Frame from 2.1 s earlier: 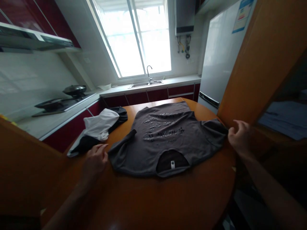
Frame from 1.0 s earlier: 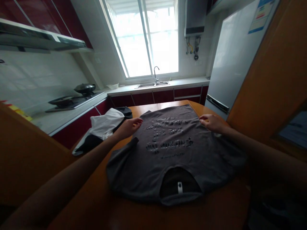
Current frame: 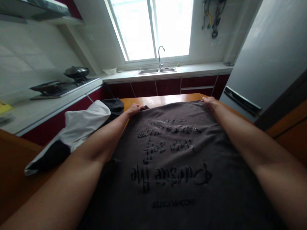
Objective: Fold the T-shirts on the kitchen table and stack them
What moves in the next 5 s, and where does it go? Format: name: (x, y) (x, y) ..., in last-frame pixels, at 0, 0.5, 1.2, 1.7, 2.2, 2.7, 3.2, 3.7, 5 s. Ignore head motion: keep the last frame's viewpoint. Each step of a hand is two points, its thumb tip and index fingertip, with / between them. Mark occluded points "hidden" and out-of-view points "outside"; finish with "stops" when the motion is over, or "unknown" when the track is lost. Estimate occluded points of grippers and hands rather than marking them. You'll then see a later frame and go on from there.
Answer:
dark gray T-shirt with black lettering: (170, 163) (170, 166) (172, 167) (173, 167) (173, 165) (172, 168) (167, 183) (169, 175) (167, 172)
left hand: (145, 106)/(144, 109) (135, 102)/(135, 98) (151, 109)/(149, 106) (168, 109)/(167, 104) (167, 106)/(165, 101) (106, 163)/(117, 144) (75, 176)/(75, 170) (69, 181)/(73, 168) (108, 184)/(117, 163)
right hand: (201, 96)/(200, 101) (208, 89)/(203, 95) (185, 106)/(189, 102) (175, 108)/(176, 103) (173, 104)/(174, 99) (166, 132)/(166, 125) (162, 190)/(160, 172) (167, 191)/(165, 178) (214, 174)/(210, 157)

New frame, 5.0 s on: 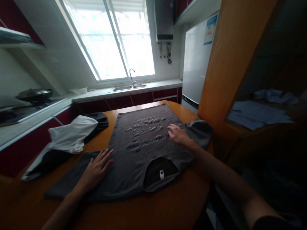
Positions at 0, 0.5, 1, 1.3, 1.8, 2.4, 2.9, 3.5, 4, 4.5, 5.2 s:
left hand: (110, 160)/(113, 150) (110, 159)/(114, 149) (110, 160)/(115, 151) (110, 159)/(115, 151) (111, 157)/(115, 150) (145, 175)/(149, 157) (152, 162)/(153, 148) (153, 163)/(153, 150) unknown
right hand: (169, 132)/(168, 127) (196, 118)/(200, 120) (195, 116)/(196, 117) (199, 117)/(198, 117) (192, 132)/(191, 127) (173, 153)/(168, 143) (160, 146)/(158, 137) (158, 145)/(159, 136) (159, 145)/(159, 137) stops

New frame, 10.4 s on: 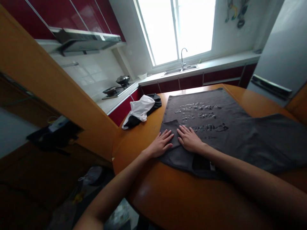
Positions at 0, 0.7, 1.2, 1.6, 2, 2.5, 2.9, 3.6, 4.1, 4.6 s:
dark gray T-shirt with black lettering: (202, 127) (202, 126) (202, 127) (202, 127) (201, 126) (200, 125) (200, 125) (200, 125) (198, 122) (201, 121)
left hand: (172, 142)/(174, 133) (160, 122)/(161, 119) (162, 123)/(162, 123) (174, 131)/(173, 124) (170, 128)/(171, 121) (170, 129)/(171, 121) (180, 137)/(179, 127) (177, 135)/(178, 126) stops
right hand: (179, 137)/(177, 129) (179, 138)/(177, 130) (179, 138)/(178, 130) (179, 139)/(178, 130) (176, 126)/(174, 118) (177, 123)/(175, 116) (207, 126)/(204, 118) (242, 117)/(242, 113) outside/(306, 137) (298, 123)/(299, 116)

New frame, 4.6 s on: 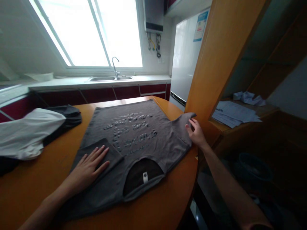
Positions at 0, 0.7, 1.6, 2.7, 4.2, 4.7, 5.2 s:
left hand: (106, 162)/(108, 149) (118, 160)/(121, 145) (155, 133)/(156, 131) (170, 130)/(170, 124) (175, 129)/(177, 124) (144, 115)/(143, 110) (103, 157)/(105, 147)
right hand: (186, 125)/(187, 120) (183, 126)/(177, 124) (181, 137)/(175, 132) (168, 123)/(164, 120) (183, 154)/(180, 141) (165, 127)/(165, 120) (159, 133)/(161, 125)

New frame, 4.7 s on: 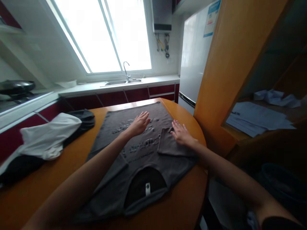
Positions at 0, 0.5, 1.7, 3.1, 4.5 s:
left hand: (150, 120)/(149, 114) (110, 162)/(113, 152) unknown
right hand: (172, 133)/(172, 124) (165, 138)/(167, 129) (164, 132)/(168, 125) (183, 125)/(182, 120) (173, 132)/(175, 124)

